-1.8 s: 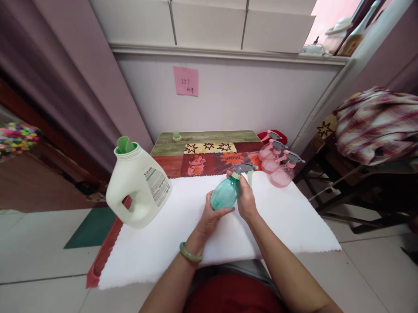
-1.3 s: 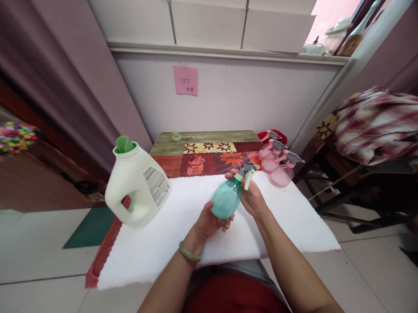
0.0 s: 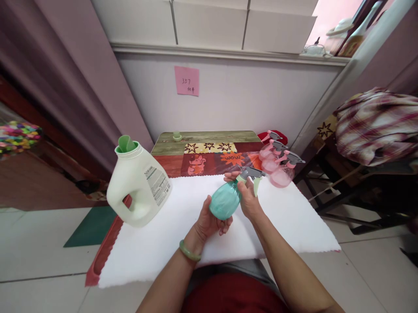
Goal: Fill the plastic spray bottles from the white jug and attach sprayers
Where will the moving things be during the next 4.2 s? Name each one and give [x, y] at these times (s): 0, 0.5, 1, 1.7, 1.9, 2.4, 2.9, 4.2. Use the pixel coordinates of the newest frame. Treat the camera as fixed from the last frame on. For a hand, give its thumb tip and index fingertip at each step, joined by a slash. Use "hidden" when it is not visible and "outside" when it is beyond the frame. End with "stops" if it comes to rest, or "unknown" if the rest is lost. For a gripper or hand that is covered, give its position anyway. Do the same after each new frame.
green plastic spray bottle: [225, 200] [224, 199] [221, 204] [220, 203] [221, 203] [225, 199] [226, 196] [297, 189]
grey and green sprayer head: [250, 174] [246, 181] [234, 183] [229, 177] [230, 176] [232, 172] [242, 179] [319, 176]
left hand: [208, 195]/[233, 214] [212, 193]/[232, 196] [207, 192]/[233, 206] [207, 191]/[229, 198] [207, 192]/[230, 204] [213, 194]/[229, 194] [220, 197]/[224, 190] [232, 201]/[233, 200]
right hand: [238, 181]/[233, 174] [230, 184]/[232, 180] [230, 189]/[224, 178] [225, 187]/[222, 181] [227, 187]/[221, 184] [229, 183]/[225, 179] [219, 201]/[234, 184] [289, 189]/[306, 184]

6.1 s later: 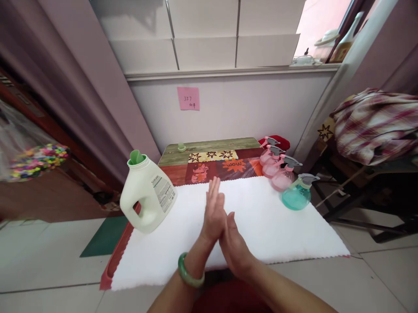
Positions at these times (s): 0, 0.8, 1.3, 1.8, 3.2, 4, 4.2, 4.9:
green plastic spray bottle: [296, 197] [296, 197] [296, 197] [296, 197] [296, 197] [254, 196] [234, 209] [219, 188]
grey and green sprayer head: [307, 179] [307, 179] [307, 179] [307, 179] [307, 179] [269, 161] [221, 158] [212, 151]
white detergent jug: [148, 194] [148, 194] [148, 194] [149, 194] [205, 167] [200, 150] stops
left hand: [221, 196]/[221, 182] [217, 186]/[209, 160] [216, 195]/[210, 176] [144, 204]/[134, 203] [228, 179]/[223, 177] [224, 167]/[230, 164] [216, 164]/[233, 168] [210, 160]/[209, 151]

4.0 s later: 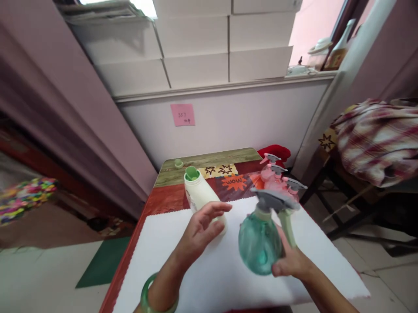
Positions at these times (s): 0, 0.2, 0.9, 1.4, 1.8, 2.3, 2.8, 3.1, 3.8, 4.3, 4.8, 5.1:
green plastic spray bottle: [260, 243] [238, 276] [220, 235] [266, 212] [265, 213] [236, 228] [228, 228] [229, 223] [227, 216] [235, 214] [226, 188] [221, 180]
grey and green sprayer head: [274, 203] [219, 214] [209, 191] [276, 168] [270, 168] [224, 176] [204, 190] [222, 176] [197, 173] [115, 184] [160, 229] [161, 228]
white detergent jug: [202, 197] [202, 197] [202, 197] [202, 207] [209, 205] [205, 206] stops
left hand: [224, 221]/[230, 208] [213, 230]/[234, 220] [207, 216]/[206, 193] [201, 187]/[197, 174] [208, 184]/[199, 176] [223, 206]/[233, 192] [224, 204]/[225, 195] [217, 196]/[227, 182] [213, 183]/[208, 178] [125, 187]/[125, 184] [161, 233]/[161, 228] [162, 234]/[162, 228]
right hand: [272, 271]/[248, 226] [266, 289]/[212, 257] [217, 258]/[221, 213] [265, 225]/[271, 198] [262, 226]/[271, 197] [244, 246]/[230, 204] [221, 253]/[230, 207] [221, 246]/[230, 203] [217, 239]/[229, 201] [226, 232]/[237, 197] [219, 206]/[232, 177] [221, 195]/[226, 167]

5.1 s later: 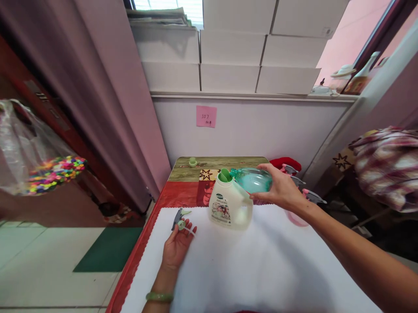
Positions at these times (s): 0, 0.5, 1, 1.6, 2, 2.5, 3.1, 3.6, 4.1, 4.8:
green plastic spray bottle: [252, 180] [250, 177] [250, 175] [248, 174] [246, 172] [243, 170] [233, 165] [236, 164] [263, 192] [252, 254]
grey and green sprayer head: [180, 219] [181, 218] [181, 219] [181, 218] [181, 218] [182, 219] [182, 219] [182, 219] [183, 218] [168, 193]
left hand: [178, 226]/[180, 219] [181, 226]/[182, 220] [182, 226]/[182, 221] [182, 226]/[183, 221] [182, 226]/[183, 221] [182, 225]/[183, 221] [183, 225]/[184, 221] [183, 225]/[184, 220] [184, 222]/[185, 219] [173, 198]/[173, 198]
right hand: [251, 194]/[256, 169] [253, 191]/[251, 166] [253, 189]/[248, 163] [252, 189]/[245, 161] [252, 186]/[243, 159] [249, 183]/[238, 159] [239, 172]/[224, 160] [239, 170]/[227, 158] [273, 195]/[260, 185] [258, 273]/[253, 237]

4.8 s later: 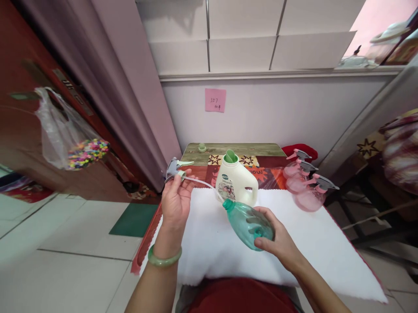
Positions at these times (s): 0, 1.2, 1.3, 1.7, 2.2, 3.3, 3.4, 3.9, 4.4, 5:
green plastic spray bottle: [250, 225] [249, 239] [250, 242] [251, 247] [241, 239] [234, 241] [232, 242] [207, 219] [201, 189] [196, 169]
grey and green sprayer head: [175, 169] [216, 202] [217, 204] [221, 205] [212, 204] [212, 203] [211, 202] [195, 187] [204, 177] [212, 169]
left hand: [180, 173]/[180, 173] [225, 212]/[223, 201] [227, 215]/[224, 204] [227, 220]/[231, 212] [221, 214]/[219, 208] [217, 213]/[221, 206] [217, 213]/[219, 206] [210, 219]/[205, 211] unknown
right hand: [254, 240]/[253, 212] [241, 259]/[262, 229] [243, 258]/[265, 236] [260, 263]/[254, 230] [261, 252]/[253, 219] [240, 259]/[233, 232] [237, 257]/[232, 233] [229, 251]/[233, 226] [266, 242]/[267, 237] [310, 211]/[331, 210]

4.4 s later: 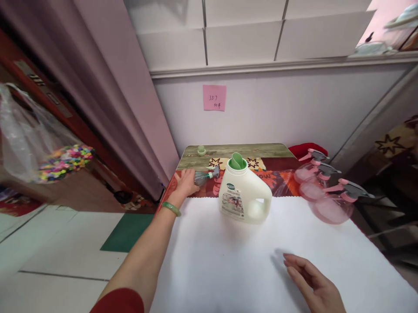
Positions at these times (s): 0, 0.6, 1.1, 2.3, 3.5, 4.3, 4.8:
green plastic spray bottle: [201, 200] [195, 175] stops
grey and green sprayer head: [205, 186] [213, 175] stops
pink plastic spray bottle: [332, 208] [332, 208] hidden [291, 284] [279, 217] [279, 174] [276, 169]
grey and pink sprayer head: [353, 190] [353, 190] hidden [301, 219] [245, 131] [130, 189] [134, 194]
right hand: [288, 271]/[286, 261] [341, 226]/[367, 224] unknown

